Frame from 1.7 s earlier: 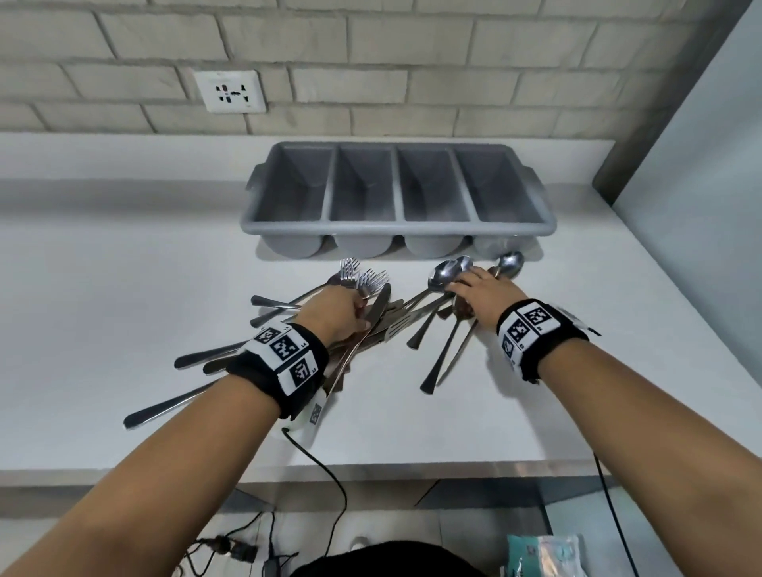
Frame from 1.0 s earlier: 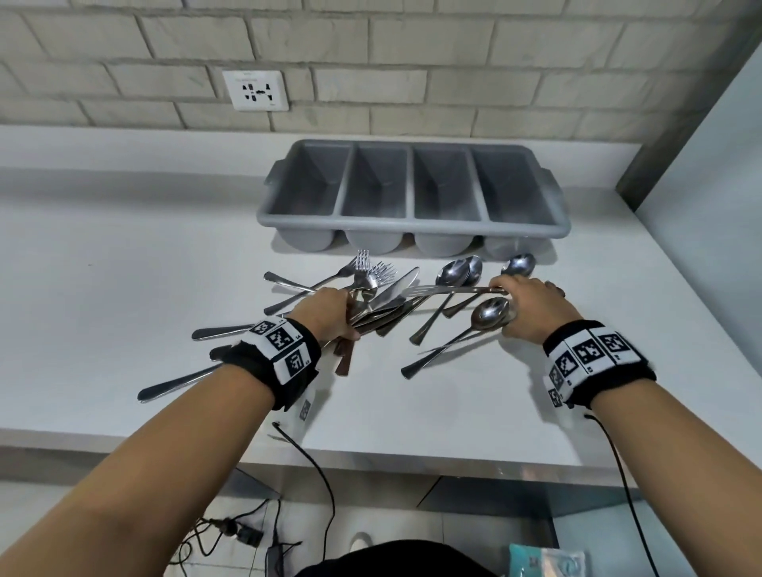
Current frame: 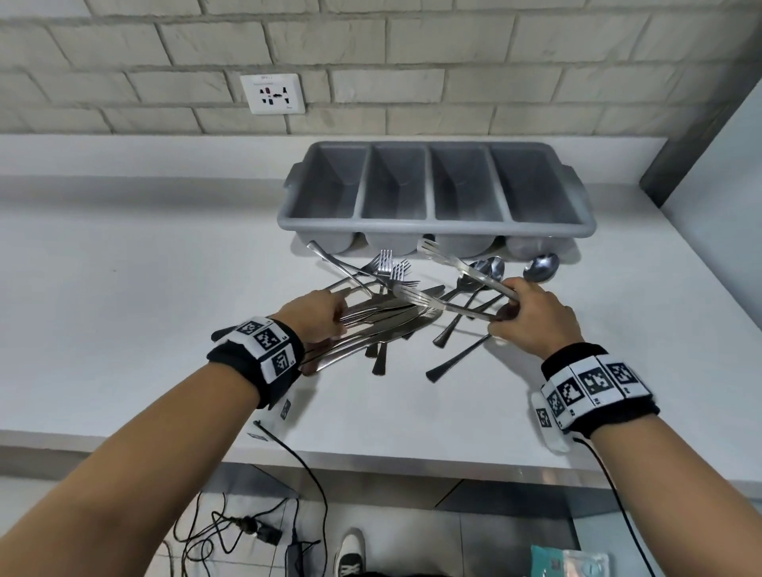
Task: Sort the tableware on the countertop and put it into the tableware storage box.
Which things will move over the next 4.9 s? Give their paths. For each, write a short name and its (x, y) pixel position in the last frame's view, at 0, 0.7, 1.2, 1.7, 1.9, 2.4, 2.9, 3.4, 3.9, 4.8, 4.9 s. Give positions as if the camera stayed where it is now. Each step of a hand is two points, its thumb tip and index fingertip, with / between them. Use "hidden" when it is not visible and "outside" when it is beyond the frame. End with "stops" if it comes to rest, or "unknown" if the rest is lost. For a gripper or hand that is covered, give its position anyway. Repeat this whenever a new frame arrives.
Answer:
metal slotted tongs: (470, 283) (461, 256) (454, 191) (418, 162) (410, 169) (404, 190) (399, 192) stops
pair of table knives: (363, 309) (357, 276) (317, 210) (315, 174) (320, 175) (326, 185) (340, 196) (333, 203) stops
bunch of table knives: (375, 333) (375, 333) (375, 333) (375, 333) (375, 333) (375, 333) (375, 333) (375, 333) (372, 331) (382, 305) (384, 300)
left hand: (341, 330)/(342, 312) (337, 279)/(336, 280) (317, 238)/(328, 232) (306, 190)/(310, 192) (313, 186)/(317, 184) (323, 199)/(326, 208) (329, 201)/(334, 211) (349, 242)/(358, 245) (348, 320)/(352, 317) (369, 320)/(367, 309) (369, 310)/(367, 311)
right hand: (490, 328)/(499, 288) (466, 295)/(487, 271) (437, 238)/(443, 218) (403, 186)/(415, 180) (393, 183)/(408, 185) (394, 208)/(404, 208) (387, 205)/(391, 212) (409, 263)/(400, 260) (410, 328)/(403, 314) (421, 299)/(421, 294) (418, 286)/(421, 283)

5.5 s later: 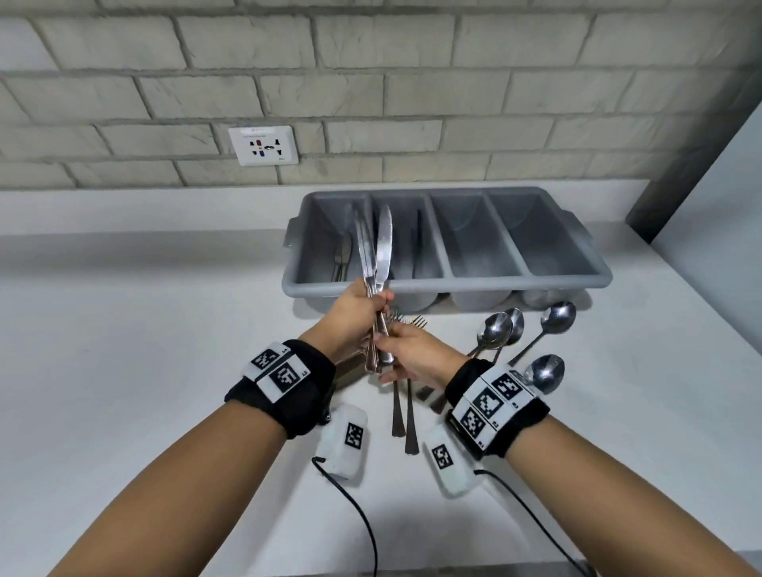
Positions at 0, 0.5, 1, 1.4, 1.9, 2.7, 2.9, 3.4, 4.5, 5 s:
bunch of table knives: (376, 283) (339, 221) (340, 255) stops
bunch of forks: (404, 390) (404, 390) (404, 390) (404, 390) (403, 356) (394, 342) (384, 342) (372, 339) (359, 339) (369, 353)
left hand: (383, 296)/(389, 293) (345, 225)/(353, 222) (337, 258)/(334, 264) (333, 240)/(338, 238) (379, 348)/(392, 339) (374, 345)/(371, 339) (354, 349)/(358, 341) (355, 346)/(356, 342) (331, 344)/(332, 336) (352, 433)/(358, 392)
right hand: (369, 337)/(364, 341) (340, 248)/(347, 258) (359, 261)/(369, 235) (377, 269)/(377, 258) (450, 363)/(448, 349) (425, 365)/(435, 329) (442, 356)/(435, 311) (385, 359)/(421, 307) (427, 333)/(430, 336) (405, 371)/(453, 323)

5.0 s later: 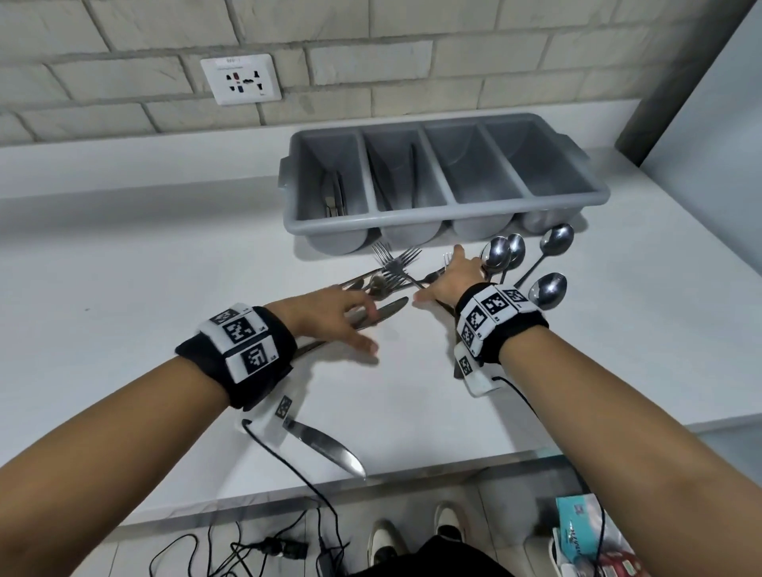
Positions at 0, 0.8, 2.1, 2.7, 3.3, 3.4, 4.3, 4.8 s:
bunch of forks: (383, 280) (354, 309) (390, 259) (408, 261) (388, 246) (383, 252) (397, 258) (425, 223)
left hand: (375, 354)/(375, 320) (341, 357)/(347, 345) (409, 252)/(408, 274) (409, 256)/(426, 260) (387, 263)/(386, 268) (368, 264)/(365, 273) (381, 283)/(379, 266) (410, 243)/(400, 252)
right hand: (416, 299)/(458, 251) (435, 302)/(448, 285) (428, 295)/(417, 283) (409, 271)/(417, 281) (432, 273)/(441, 250) (423, 274)/(440, 249) (437, 254)/(433, 251) (457, 211)/(461, 199)

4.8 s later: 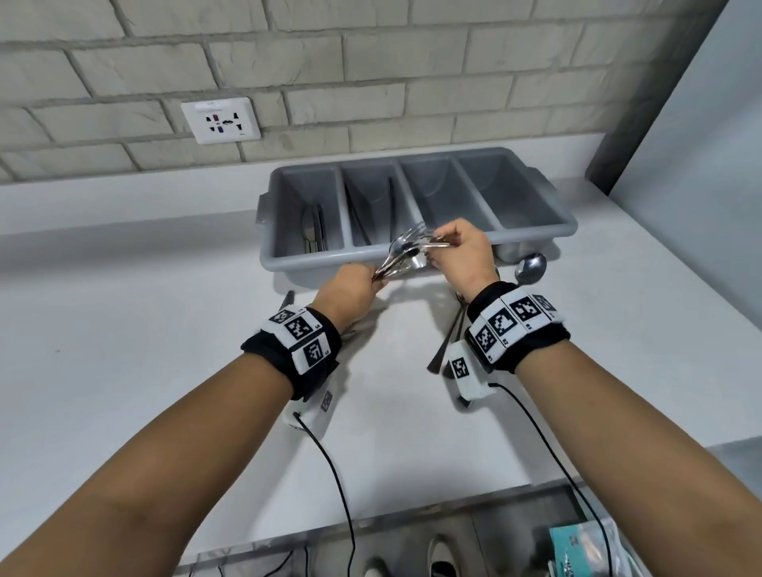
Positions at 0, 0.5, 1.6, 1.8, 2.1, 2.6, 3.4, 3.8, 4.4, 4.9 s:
bunch of forks: (396, 261) (363, 239) (447, 181) (446, 197) (439, 212) stops
bunch of spoons: (476, 312) (476, 312) (476, 312) (476, 312) (476, 312) (476, 312) (495, 311) (493, 299) (497, 305) (493, 310)
left hand: (384, 279)/(375, 286) (368, 231)/(379, 239) (455, 180)/(468, 181) (450, 198)/(442, 207) (443, 211)/(437, 222) (452, 198)/(464, 199) (457, 313)/(454, 312) (466, 305)/(459, 309) (481, 313)/(468, 303) (497, 307)/(498, 316)
right hand: (428, 247)/(431, 237) (359, 290)/(362, 288) (461, 209)/(452, 212) (450, 222)/(454, 223) (443, 228)/(443, 234) (503, 212)/(496, 202) (542, 300)/(535, 298) (532, 277)/(537, 273) (530, 285)/(522, 279) (512, 276)/(514, 261)

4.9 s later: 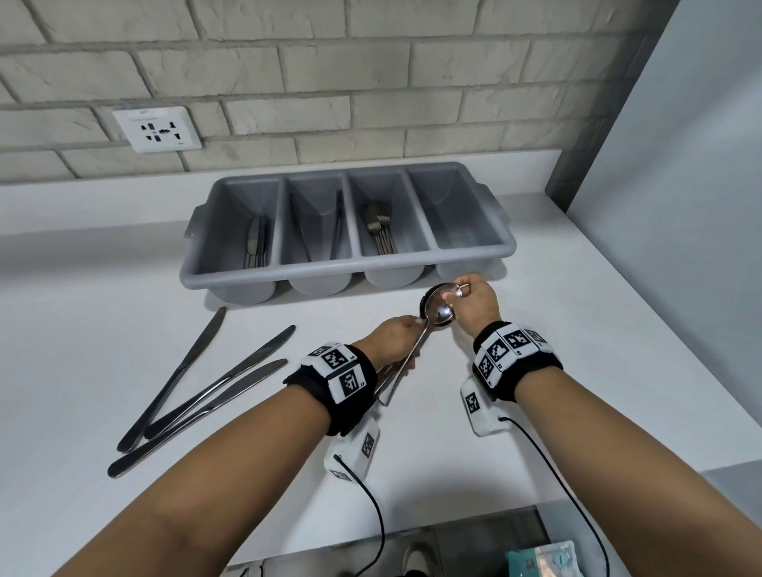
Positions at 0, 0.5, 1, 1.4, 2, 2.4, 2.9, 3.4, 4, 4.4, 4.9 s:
bunch of spoons: (421, 333) (417, 312) (431, 270) (456, 205) (459, 250) (446, 237) (443, 216) stops
three table knives: (200, 393) (200, 393) (200, 393) (200, 393) (200, 393) (200, 393) (200, 393) (211, 386) (240, 379) (253, 379) (261, 359)
left hand: (425, 331)/(428, 339) (417, 319)/(423, 315) (411, 291)/(423, 280) (451, 218)/(463, 218) (455, 221)/(456, 231) (450, 217)/(449, 214) (317, 256)/(321, 253) (165, 394)/(166, 386) (210, 414)/(200, 397) (208, 412)/(211, 398) (211, 390)/(212, 378)
right hand: (447, 297)/(451, 282) (438, 277)/(445, 270) (458, 257)/(457, 242) (464, 196)/(482, 175) (461, 217)/(458, 221) (458, 224)/(455, 232) (352, 245)/(337, 239) (264, 374)/(255, 349) (264, 380)/(269, 369) (268, 375)/(267, 368) (273, 367)/(277, 352)

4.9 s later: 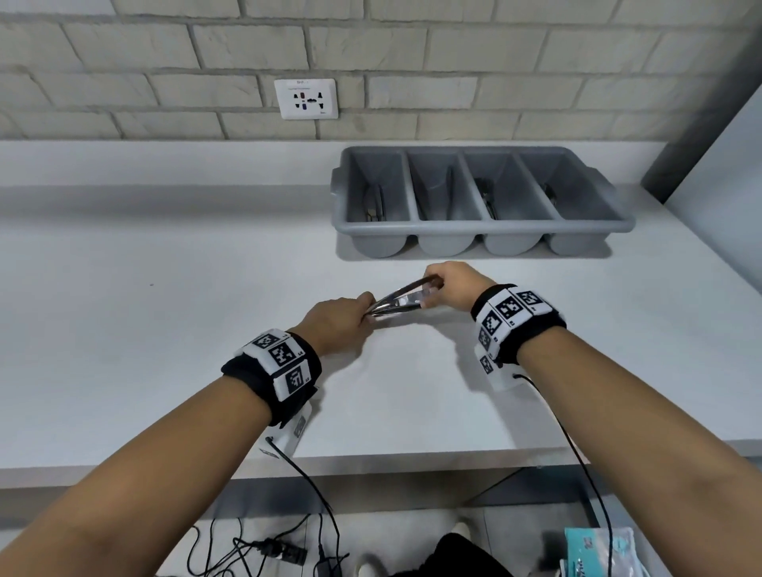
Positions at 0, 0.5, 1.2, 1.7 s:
three table knives: (379, 308) (394, 228) (374, 203) (370, 220)
left hand: (372, 316)/(366, 309) (393, 221)/(391, 219) (378, 176)/(388, 182) (373, 198)/(378, 194)
right hand: (420, 304)/(422, 293) (404, 195)/(426, 193) (381, 188)/(375, 183) (377, 200)/(376, 202)

